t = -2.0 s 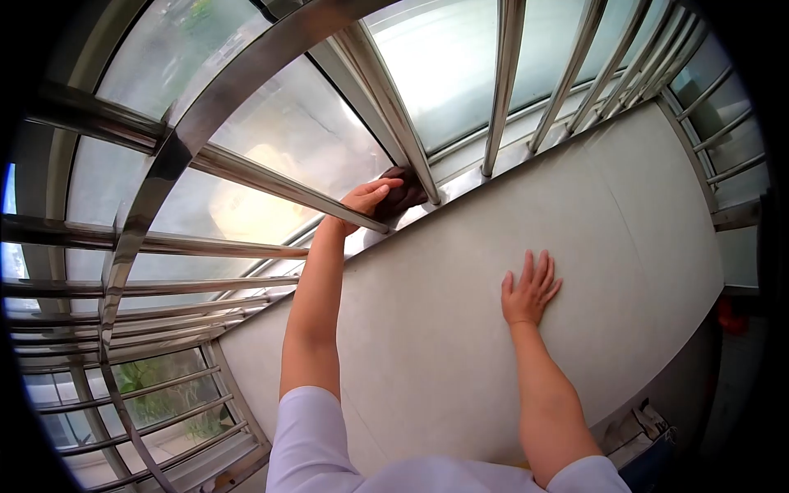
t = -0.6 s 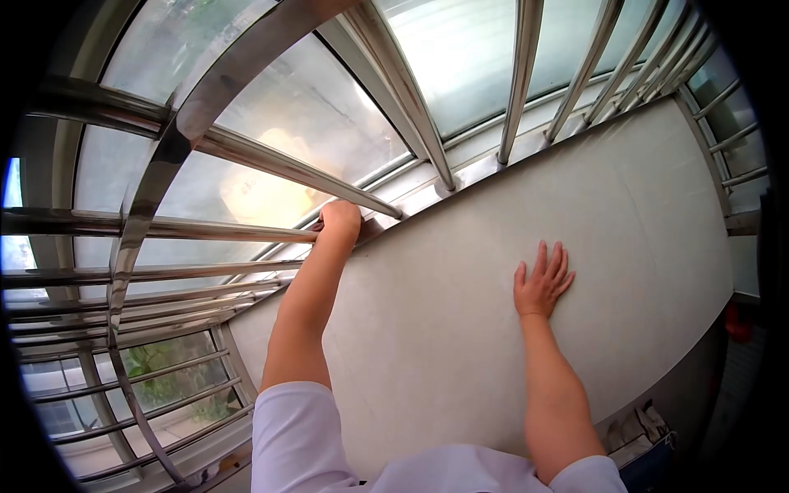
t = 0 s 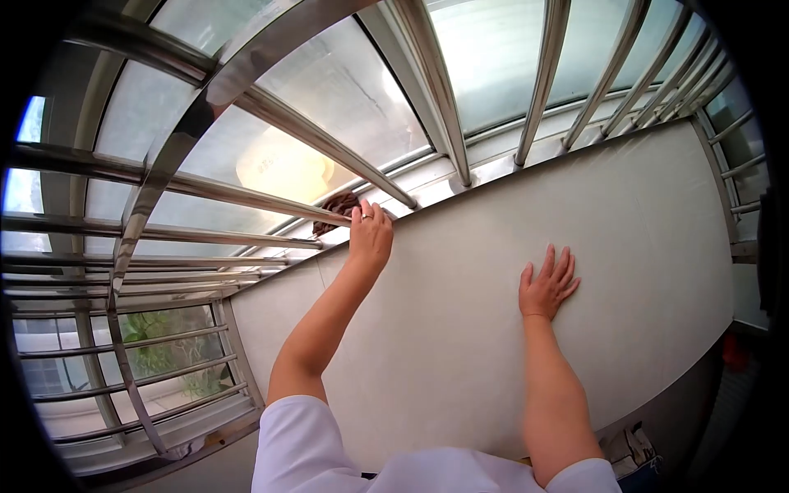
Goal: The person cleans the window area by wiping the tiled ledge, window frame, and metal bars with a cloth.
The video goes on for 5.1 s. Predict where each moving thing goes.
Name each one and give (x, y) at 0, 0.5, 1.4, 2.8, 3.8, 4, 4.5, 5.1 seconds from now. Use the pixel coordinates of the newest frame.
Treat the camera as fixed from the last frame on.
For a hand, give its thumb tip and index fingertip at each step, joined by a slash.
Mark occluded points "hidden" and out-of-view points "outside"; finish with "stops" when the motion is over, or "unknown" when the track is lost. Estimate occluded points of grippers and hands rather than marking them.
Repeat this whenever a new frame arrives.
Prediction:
dark brown cloth: (337, 210) (337, 210) (331, 218) (304, 231) (269, 249) (269, 249) (269, 249) (265, 245)
left hand: (379, 224)/(380, 215) (284, 346)/(270, 354) (285, 344)/(269, 353) (287, 345)/(269, 353) (287, 344)/(269, 353) (287, 345)/(270, 354) (267, 350)/(250, 346) (270, 350)/(252, 346)
right hand: (530, 267)/(552, 245) (533, 265)/(551, 247) (333, 222)/(330, 211) (293, 214)/(305, 215) (310, 250)/(309, 244) (294, 305)/(291, 292) (298, 309)/(292, 292) (268, 269)/(269, 259)

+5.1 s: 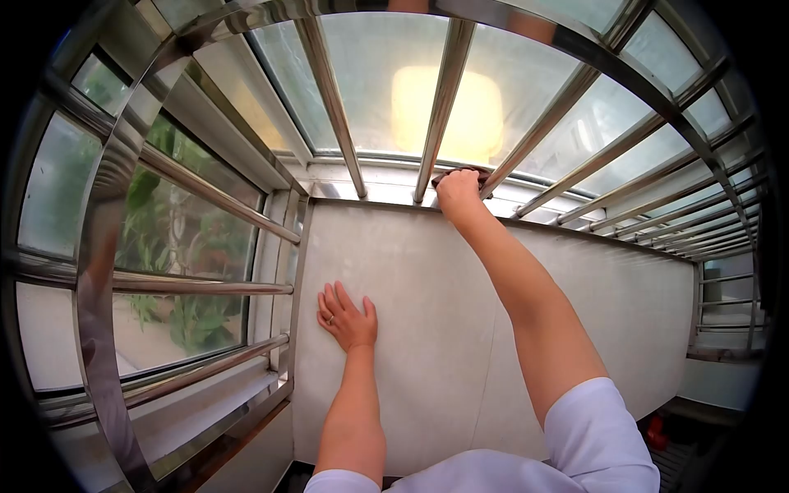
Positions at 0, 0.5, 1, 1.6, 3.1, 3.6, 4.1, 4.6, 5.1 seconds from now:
dark brown cloth: (459, 174) (447, 186) (409, 178) (378, 172) (367, 169) (370, 171) (330, 163) (312, 168) (316, 175)
left hand: (364, 301)/(337, 285) (363, 299)/(335, 282) (363, 299)/(335, 282) (363, 299)/(336, 282) (337, 181)/(345, 166) (356, 177)/(374, 171) (326, 176)/(322, 171) (330, 166)/(317, 160) (346, 167)/(342, 164)
right hand: (454, 201)/(453, 191) (453, 177)/(456, 174) (414, 173)/(419, 167) (394, 140)/(385, 161) (431, 253)/(427, 228) stops

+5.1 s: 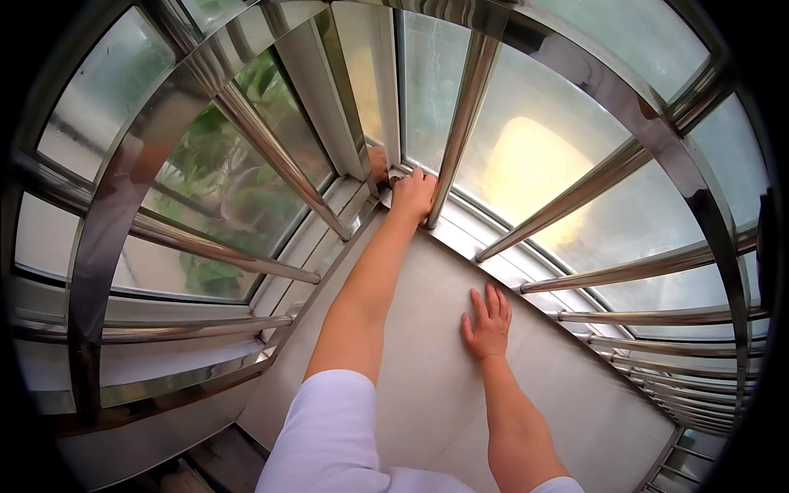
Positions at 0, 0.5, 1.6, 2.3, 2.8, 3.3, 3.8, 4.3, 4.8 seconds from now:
dark brown cloth: (396, 184) (392, 172) (386, 268) (422, 179) (408, 172) (409, 261) (383, 208) (369, 210) (369, 208)
left hand: (429, 191)/(427, 186) (417, 180)/(406, 169) (400, 233)/(396, 228) (430, 191)/(421, 184) (414, 186)/(408, 185) (387, 227)/(378, 228) (379, 209)/(354, 198) (384, 242)/(362, 221) (338, 184)/(336, 177)

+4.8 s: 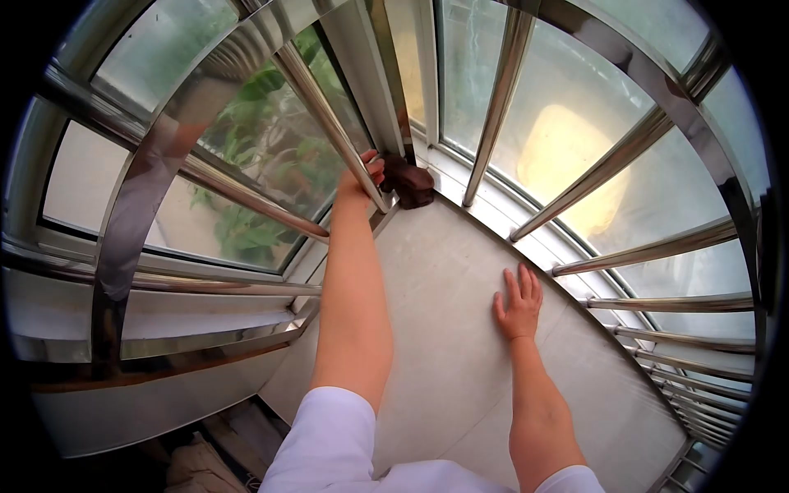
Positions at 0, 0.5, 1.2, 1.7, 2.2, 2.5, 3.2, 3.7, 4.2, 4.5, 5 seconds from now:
dark brown cloth: (407, 182) (402, 182) (403, 182) (401, 179) (398, 178) (402, 180) (403, 186) (394, 163) stops
left hand: (378, 158)/(375, 152) (376, 146)/(377, 149) (382, 175)/(382, 158) (393, 167)/(392, 149) (381, 171)/(382, 157) (391, 174)/(394, 159) (389, 182)/(380, 177) (396, 171)/(396, 161) (406, 171)/(404, 160) (394, 181)/(390, 169) (390, 176)/(379, 157)

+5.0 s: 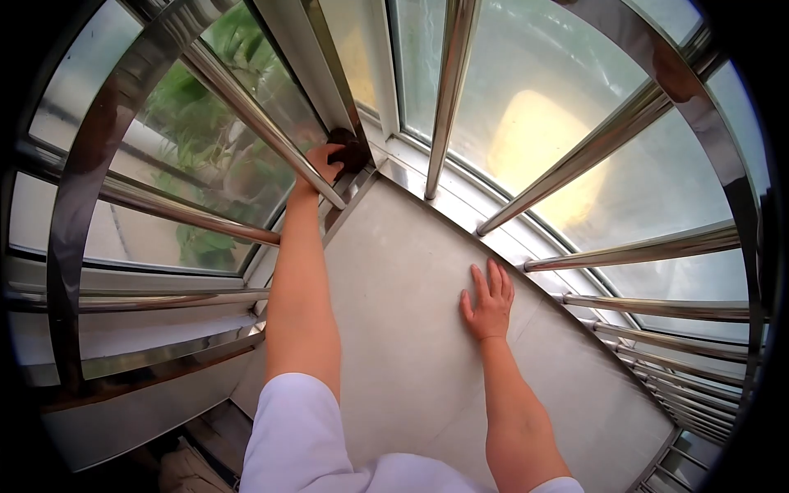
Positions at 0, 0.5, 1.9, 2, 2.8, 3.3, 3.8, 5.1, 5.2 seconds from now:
dark brown cloth: (349, 150) (335, 170) (300, 219) (300, 219) (325, 180) (275, 261) (288, 246) (265, 267) (266, 269)
left hand: (347, 169)/(336, 149) (334, 180)/(321, 181) (330, 340)/(314, 316) stops

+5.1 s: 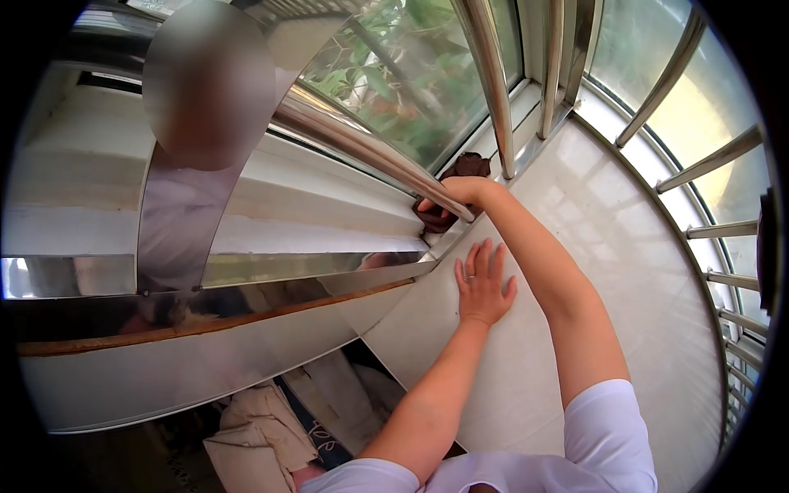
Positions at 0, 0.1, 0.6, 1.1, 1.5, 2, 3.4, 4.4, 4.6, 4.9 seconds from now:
dark brown cloth: (454, 187) (452, 191) (450, 193) (449, 194) (446, 196) (477, 144) (478, 191) (504, 134) stops
right hand: (422, 210)/(421, 210) (428, 217)/(423, 216) (427, 215)/(428, 216) (423, 222)/(429, 235) (428, 221)/(436, 228) (465, 181)/(467, 176) (497, 190)/(486, 180) (517, 101)/(542, 90) (517, 94)/(535, 92) (524, 96)/(535, 92)

